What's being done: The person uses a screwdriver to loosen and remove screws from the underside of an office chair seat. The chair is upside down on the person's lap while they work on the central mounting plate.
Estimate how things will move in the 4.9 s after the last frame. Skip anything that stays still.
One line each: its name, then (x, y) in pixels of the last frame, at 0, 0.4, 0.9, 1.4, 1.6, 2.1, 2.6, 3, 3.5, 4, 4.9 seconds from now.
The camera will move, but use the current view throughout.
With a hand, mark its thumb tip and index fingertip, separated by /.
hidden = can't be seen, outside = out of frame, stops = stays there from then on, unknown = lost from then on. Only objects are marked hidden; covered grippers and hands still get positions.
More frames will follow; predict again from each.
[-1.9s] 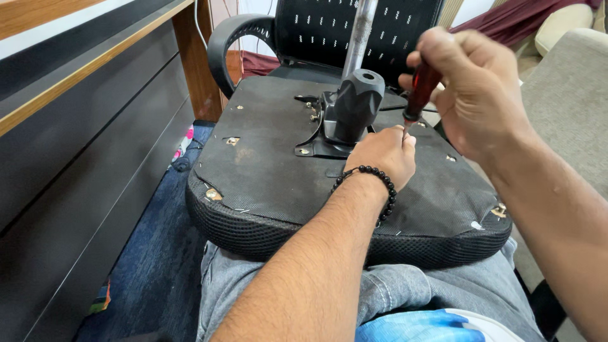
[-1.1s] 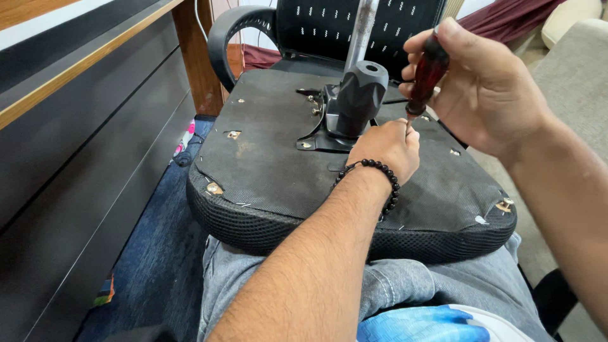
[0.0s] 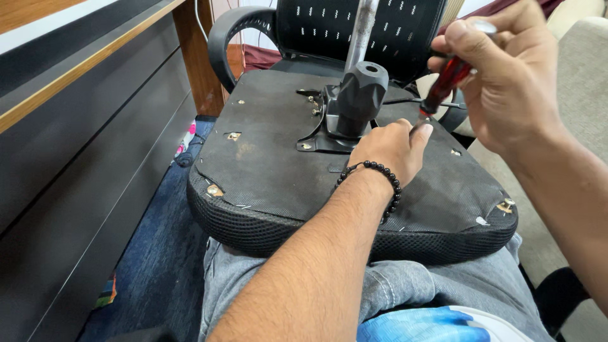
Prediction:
red and black screwdriver: (443, 87) (452, 91) (443, 86) (433, 79) (429, 82) (444, 80) (445, 93) (429, 87) (445, 90) (434, 85) (434, 81)
right hand: (463, 21)/(476, 19) outside/(465, 35) (452, 25)/(458, 36) (478, 13)/(433, 38) (456, 23)/(449, 26) (487, 11)/(454, 29) (460, 14)/(456, 55) (459, 24)/(445, 43) (487, 6)/(452, 48) (459, 22)/(463, 35) (480, 21)/(447, 38)

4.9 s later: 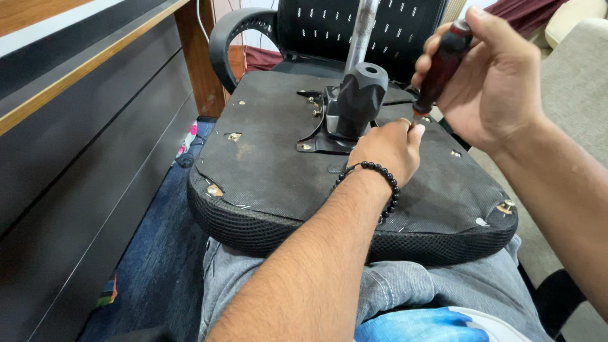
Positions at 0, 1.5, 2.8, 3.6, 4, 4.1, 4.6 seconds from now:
red and black screwdriver: (435, 82) (461, 87) (436, 101) (458, 84) (457, 91) (456, 98) (449, 90)
left hand: (420, 127)/(407, 137) (423, 133)/(416, 136) (432, 138)/(415, 148) (429, 124)/(421, 129) (433, 131)/(419, 137) (433, 132)/(420, 136) (426, 133)/(422, 128)
right hand: (481, 21)/(448, 38) (488, 19)/(477, 58) (467, 4)/(472, 73) outside/(487, 26) (493, 13)/(496, 30) (509, 2)/(494, 39) (502, 15)/(475, 47)

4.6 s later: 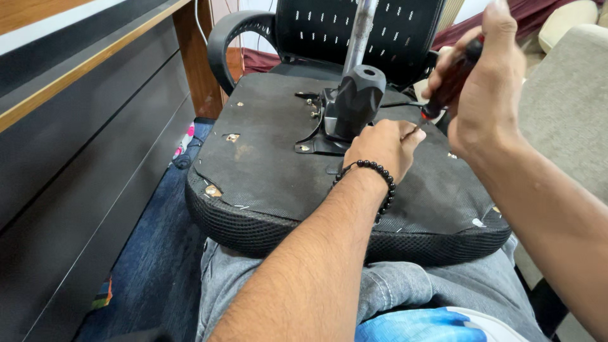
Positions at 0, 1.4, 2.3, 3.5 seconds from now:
right hand: (498, 17)/(471, 48) (489, 6)/(494, 60) (514, 6)/(458, 47) (489, 20)/(478, 56)

